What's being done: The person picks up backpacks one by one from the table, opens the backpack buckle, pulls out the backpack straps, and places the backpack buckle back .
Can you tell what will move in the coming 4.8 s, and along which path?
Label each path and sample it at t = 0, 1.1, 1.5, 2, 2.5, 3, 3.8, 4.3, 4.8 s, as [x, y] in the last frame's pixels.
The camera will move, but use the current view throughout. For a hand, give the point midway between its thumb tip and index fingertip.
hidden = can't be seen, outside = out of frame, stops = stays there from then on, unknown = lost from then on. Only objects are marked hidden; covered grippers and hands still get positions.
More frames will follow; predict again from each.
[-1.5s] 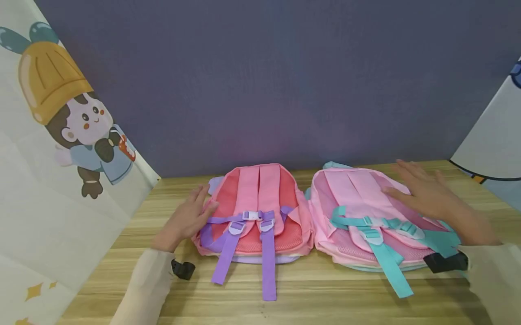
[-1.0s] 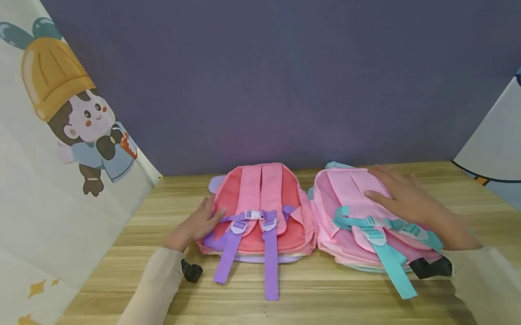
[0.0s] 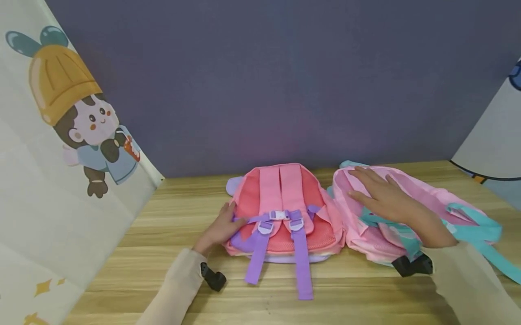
coral backpack with purple straps: [283, 213] [302, 216] stops
light pink backpack with teal straps: [409, 215] [428, 223] stops
left hand: [242, 211] [261, 214] [261, 213] [258, 214] [258, 208] [284, 210] [297, 221] stops
right hand: [352, 183] [314, 203] [307, 210] [303, 220] [304, 223] [305, 222] [305, 221] stops

